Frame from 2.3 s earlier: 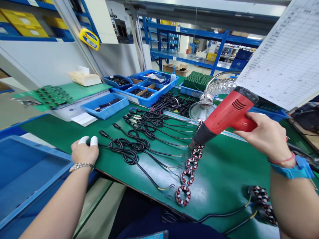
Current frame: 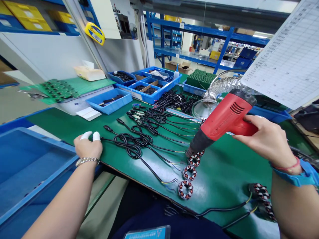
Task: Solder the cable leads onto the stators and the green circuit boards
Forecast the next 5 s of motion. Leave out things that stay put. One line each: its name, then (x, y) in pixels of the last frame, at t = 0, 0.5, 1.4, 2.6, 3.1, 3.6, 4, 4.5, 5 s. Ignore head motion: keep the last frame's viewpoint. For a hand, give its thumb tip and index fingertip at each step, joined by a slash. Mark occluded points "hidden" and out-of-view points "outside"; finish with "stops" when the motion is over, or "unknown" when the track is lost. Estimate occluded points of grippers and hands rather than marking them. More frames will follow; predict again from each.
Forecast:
red heat gun: (224, 118) (223, 118) (224, 118) (218, 124) (213, 127) (212, 127) (211, 127) (210, 130) (209, 133)
right hand: (236, 135)/(241, 119) (234, 135)/(240, 119) (236, 138)/(240, 120) (231, 141)/(234, 121) (228, 146)/(228, 127) (225, 146)/(227, 127) (225, 146)/(226, 127) (224, 150)/(226, 132) (225, 152)/(224, 131)

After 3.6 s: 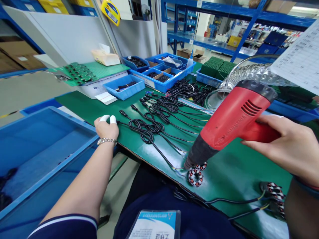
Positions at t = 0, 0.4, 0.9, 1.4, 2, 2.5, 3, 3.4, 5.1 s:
red heat gun: (232, 118) (231, 118) (230, 122) (229, 124) (234, 119) (245, 106) (250, 98) (256, 87) (257, 105)
right hand: (247, 140)/(250, 119) (246, 140)/(250, 119) (246, 144)/(249, 124) (246, 146)/(248, 124) (251, 142)/(254, 120) (254, 131)/(264, 109) (258, 117)/(271, 100) (263, 104)/(277, 92) (262, 137)/(276, 109)

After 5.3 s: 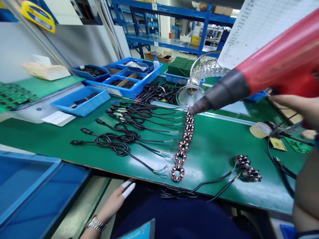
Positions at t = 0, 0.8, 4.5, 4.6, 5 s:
red heat gun: (220, 98) (281, 116) (293, 133) (292, 133) (302, 131)
left hand: (134, 185)/(138, 180) (162, 202)/(169, 191) (199, 218)/(212, 218) (209, 213)/(216, 212) (225, 192)/(221, 193)

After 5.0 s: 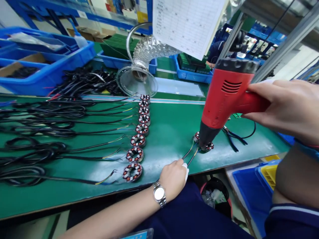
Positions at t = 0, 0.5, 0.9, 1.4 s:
red heat gun: (225, 98) (222, 93) (222, 98) (205, 84)
left hand: (186, 170)/(183, 172) (186, 169)/(185, 171) (182, 164)/(181, 165) (178, 163)/(179, 165)
right hand: (243, 108)/(249, 96) (238, 110)/(247, 88) (240, 110)/(248, 93) (223, 98)/(227, 85)

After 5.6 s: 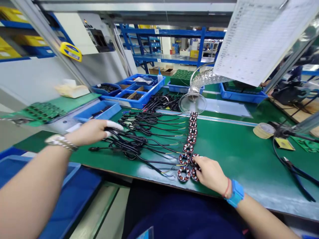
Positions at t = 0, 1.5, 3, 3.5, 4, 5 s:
bunch of black cables with stators: (137, 146) (154, 163) (149, 166) outside outside outside
left hand: (111, 130)/(120, 127) (132, 164)/(146, 153) (132, 169)/(136, 161) outside outside outside
right hand: (199, 169)/(194, 163) (214, 170)/(210, 166) unknown

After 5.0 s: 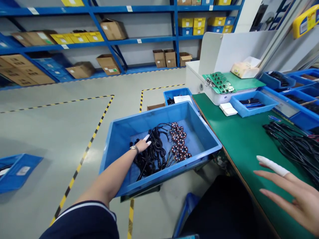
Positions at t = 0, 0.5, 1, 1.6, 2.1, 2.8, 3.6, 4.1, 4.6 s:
bunch of black cables with stators: (156, 146) hidden hidden hidden hidden hidden hidden hidden (165, 160)
bunch of black cables with stators: (294, 143) (294, 143) (288, 157) (276, 189) (272, 195) outside (288, 211) (283, 210) (243, 168)
right hand: (264, 190)/(254, 172) outside outside outside outside unknown

